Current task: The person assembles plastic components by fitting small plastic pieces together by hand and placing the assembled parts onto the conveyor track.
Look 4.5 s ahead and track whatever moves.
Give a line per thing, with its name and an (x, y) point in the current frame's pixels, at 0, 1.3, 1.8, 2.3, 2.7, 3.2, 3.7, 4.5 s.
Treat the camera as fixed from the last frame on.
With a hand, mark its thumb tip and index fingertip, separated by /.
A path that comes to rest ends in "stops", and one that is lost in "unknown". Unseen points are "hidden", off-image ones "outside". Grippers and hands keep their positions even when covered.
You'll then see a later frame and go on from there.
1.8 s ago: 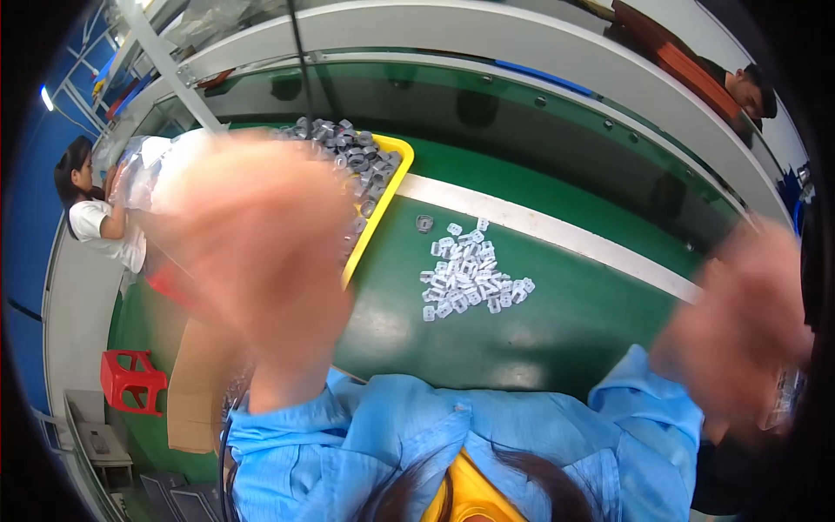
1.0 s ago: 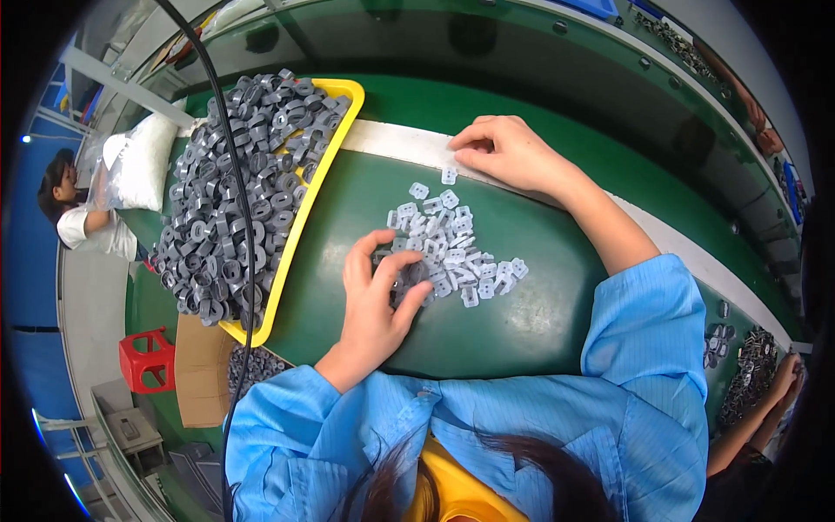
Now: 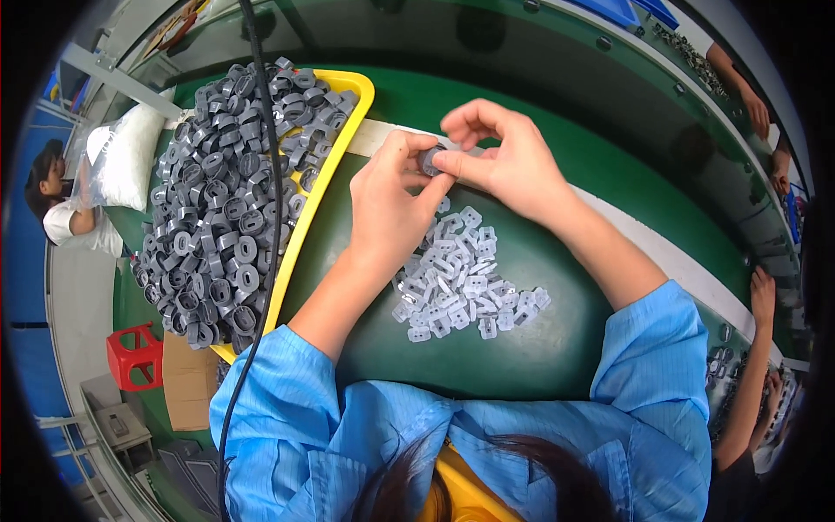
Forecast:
gray plastic housing: (429, 161) (532, 96) (580, 126) (580, 126) (580, 126) (580, 126) (580, 126) hidden
gray plastic housing: hidden hidden hidden (441, 161) (436, 165) (440, 161) (425, 160) (446, 159)
gray plastic housing: hidden hidden (285, 153) (415, 185) (416, 182) (417, 170) (417, 174) (415, 182)
translucent plastic insert: hidden hidden hidden (475, 171) (465, 160) (452, 146) (445, 159) (446, 160)
left hand: (450, 171)/(434, 143) (296, 169)/(309, 126) (298, 154)/(292, 136) (425, 180)/(428, 165) (436, 187)/(420, 137) (443, 178)/(430, 156) (445, 165)/(432, 150) (448, 172)/(438, 138)
right hand: (438, 154)/(441, 144) (535, 92)/(537, 68) (472, 154)/(460, 141) (490, 157)/(498, 155) (478, 174)/(490, 170) (454, 146)/(466, 150) (453, 157)/(463, 158) (455, 168)/(461, 163)

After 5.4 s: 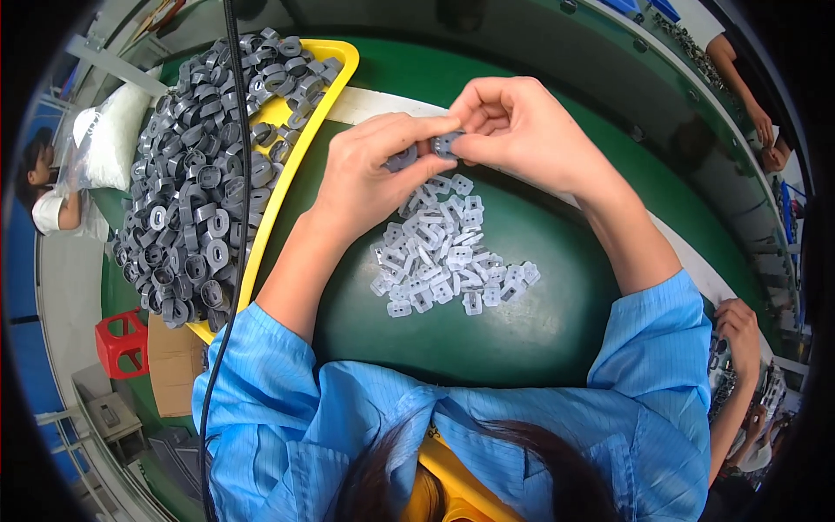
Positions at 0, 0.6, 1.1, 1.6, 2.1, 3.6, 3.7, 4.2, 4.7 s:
gray plastic housing: (445, 145) (499, 73) (601, 127) stops
gray plastic housing: hidden (425, 150) (413, 121) (419, 123) (421, 127) (451, 131) (478, 103) (636, 159) (636, 159)
gray plastic housing: hidden hidden hidden hidden hidden (428, 149) (417, 132) (424, 122) (432, 112)
gray plastic housing: (401, 159) (396, 160) (388, 142) (407, 147) (410, 151) (404, 164) (388, 150) (405, 143) (423, 136)
translucent plastic insert: hidden hidden (442, 151) (429, 124) (428, 126) hidden hidden hidden hidden
translucent plastic insert: hidden hidden hidden hidden hidden hidden hidden (434, 181) (443, 110)
left hand: (444, 165)/(456, 122) (418, 168)/(415, 133) (418, 139)/(402, 108) (434, 138)/(413, 115) (434, 139)/(413, 120) (437, 163)/(434, 129) (430, 148)/(417, 119) (381, 124)/(386, 105) (449, 126)/(443, 84)
right hand: (460, 144)/(455, 134) (494, 94)/(505, 85) (456, 144)/(458, 139) (428, 128)/(436, 125) (437, 131)/(449, 122) (457, 128)/(453, 110) (484, 101)/(478, 85) (436, 190)/(432, 174) (448, 115)/(449, 109)

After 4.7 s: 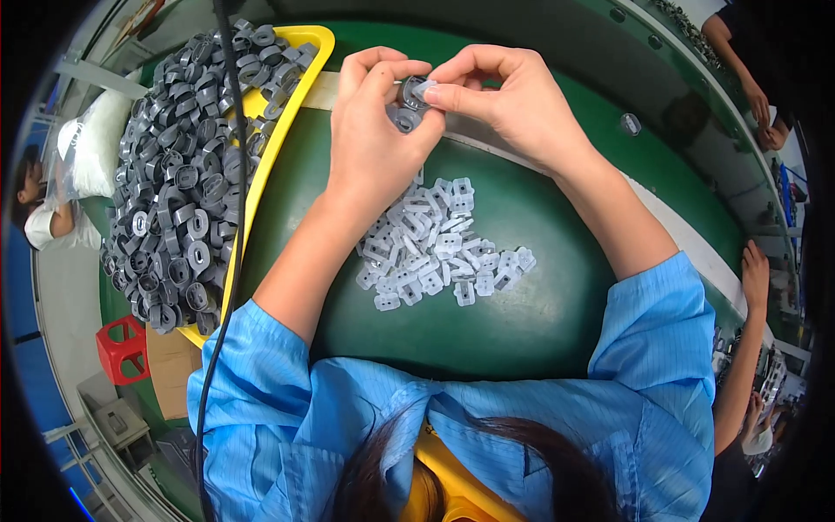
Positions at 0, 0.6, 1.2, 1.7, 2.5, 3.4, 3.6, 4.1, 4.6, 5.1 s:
gray plastic housing: (414, 93) (409, 106) (424, 121) (425, 115) hidden hidden hidden hidden hidden hidden
gray plastic housing: hidden hidden hidden hidden (366, 94) (411, 113) (417, 118) (422, 107) (423, 115) (426, 113)
gray plastic housing: (404, 119) (386, 130) (383, 137) (374, 141) (349, 103) hidden hidden (392, 128) stops
translucent plastic insert: (424, 90) (411, 107) (424, 121) (428, 115) hidden hidden hidden hidden hidden hidden
translucent plastic insert: hidden hidden hidden hidden hidden (420, 88) (421, 92) (423, 103) (425, 114) (426, 113)
left hand: (432, 107)/(424, 63) (436, 117)/(398, 91) (434, 139)/(435, 107) (418, 135)/(426, 89) (384, 110)/(374, 74) (408, 95)/(419, 94) (417, 101)/(428, 101) (432, 135)/(426, 94) (429, 131)/(426, 89) (437, 132)/(438, 88)
right hand: (429, 95)/(431, 89) (415, 104)/(415, 96) (433, 130)/(435, 123) (431, 119)/(415, 93) (482, 69)/(485, 43) (434, 84)/(432, 88) (432, 96)/(442, 93) (440, 97)/(449, 93) (441, 108)/(452, 106) (431, 105)/(428, 107)

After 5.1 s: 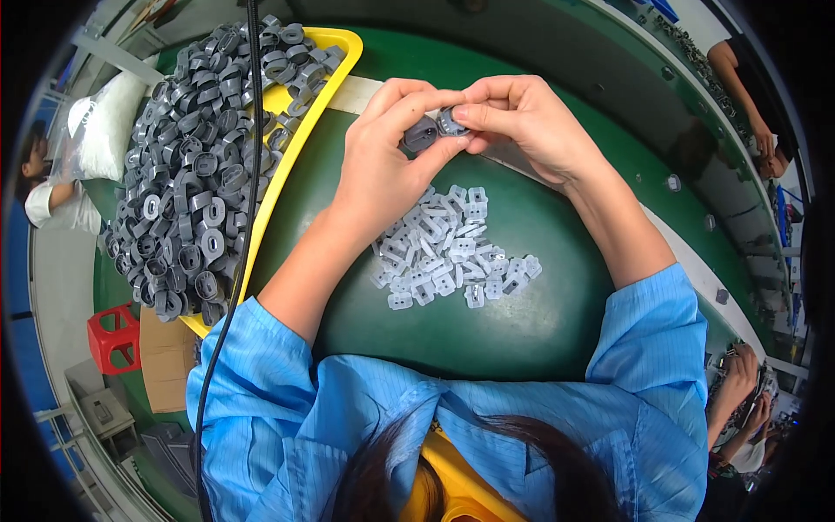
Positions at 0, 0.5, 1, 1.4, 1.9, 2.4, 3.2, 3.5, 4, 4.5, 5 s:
gray plastic housing: (451, 121) (461, 146) (453, 119) (471, 133) (467, 116) (516, 76) (544, 88) (551, 91) (452, 98) (452, 112) (525, 90)
gray plastic housing: (420, 134) (428, 149) (418, 130) (434, 140) (428, 129) (400, 130) (366, 132) (386, 116) (400, 122) (400, 130) (385, 116)
translucent plastic insert: (451, 121) (461, 146) (453, 119) (471, 133) (469, 116) (516, 76) (544, 87) (551, 91) (452, 98) (452, 112) hidden
left hand: (458, 141)/(463, 100) (456, 171)/(480, 128) (451, 143)/(461, 98) (471, 157)/(485, 113) (473, 145)/(480, 91) (455, 324)/(474, 266) (379, 137)/(381, 95) (397, 123)/(410, 95) (436, 107)/(443, 88) (435, 120)/(435, 108) (395, 102)/(404, 90)
right hand: (456, 115)/(451, 117) (468, 153)/(467, 141) (473, 108)/(451, 96) (479, 134)/(465, 116) (475, 116)/(455, 95) (544, 233)/(525, 172) (530, 92)/(522, 89) (570, 101)/(564, 81) (454, 124)/(462, 93) (457, 127)/(454, 101) (507, 158)/(498, 143)

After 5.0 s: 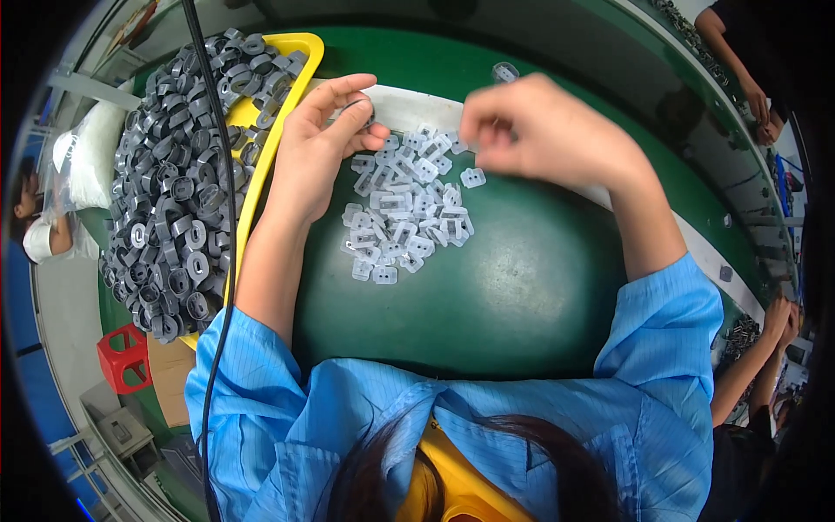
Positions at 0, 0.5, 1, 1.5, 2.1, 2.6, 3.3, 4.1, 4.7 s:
gray plastic housing: (357, 115) (394, 119) (403, 124) (397, 112) (441, 137) (406, 113) (434, 133) (417, 129) (432, 157)
translucent plastic insert: (472, 177) (399, 104) (403, 111) (395, 112) (432, 137) (399, 113) (430, 133) (411, 129) (428, 158)
left hand: (365, 100)/(376, 85) (420, 131)/(403, 71) (426, 148)/(404, 118) (409, 125)/(387, 92) (435, 162)/(441, 110) (417, 131)/(395, 90) (440, 156)/(432, 112) (426, 142)/(413, 105) (434, 183)/(446, 136)
right hand: (490, 148)/(480, 132) (412, 103)/(410, 102) (419, 110)/(426, 99) (402, 114)/(408, 103) (443, 129)/(436, 128) (418, 111)/(420, 95) (436, 116)/(427, 120) (417, 114)/(416, 101) (437, 159)/(430, 149)

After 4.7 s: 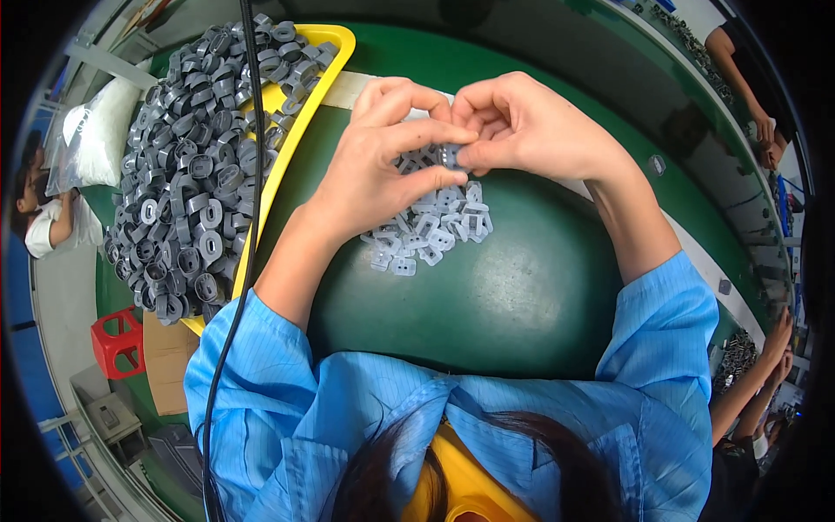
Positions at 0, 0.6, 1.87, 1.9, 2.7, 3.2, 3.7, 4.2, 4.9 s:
gray plastic housing: (450, 157) (451, 133) hidden hidden hidden (636, 112) stops
gray plastic housing: hidden hidden (320, 83) (342, 84) (422, 112) (432, 116) (450, 127) (459, 125) (502, 81)
translucent plastic insert: (450, 157) (449, 132) hidden hidden hidden hidden hidden hidden hidden
translucent plastic insert: hidden hidden (483, 145) (483, 145) (455, 102) (432, 117) (448, 127) (455, 126) hidden
left hand: (453, 181)/(469, 137) (444, 150)/(463, 108) (338, 97)/(330, 69) (363, 98)/(351, 67) (439, 139)/(432, 99) (445, 137)/(431, 101) (458, 141)/(448, 100) (468, 150)/(463, 102) (317, 72)/(313, 57)
right hand: (459, 158)/(452, 148) (468, 130)/(455, 111) (499, 121)/(497, 105) (497, 140)/(495, 119) (467, 103)/(470, 107) (450, 129)/(458, 118) (449, 118)/(445, 121) (458, 125)/(438, 101) (506, 55)/(501, 43)

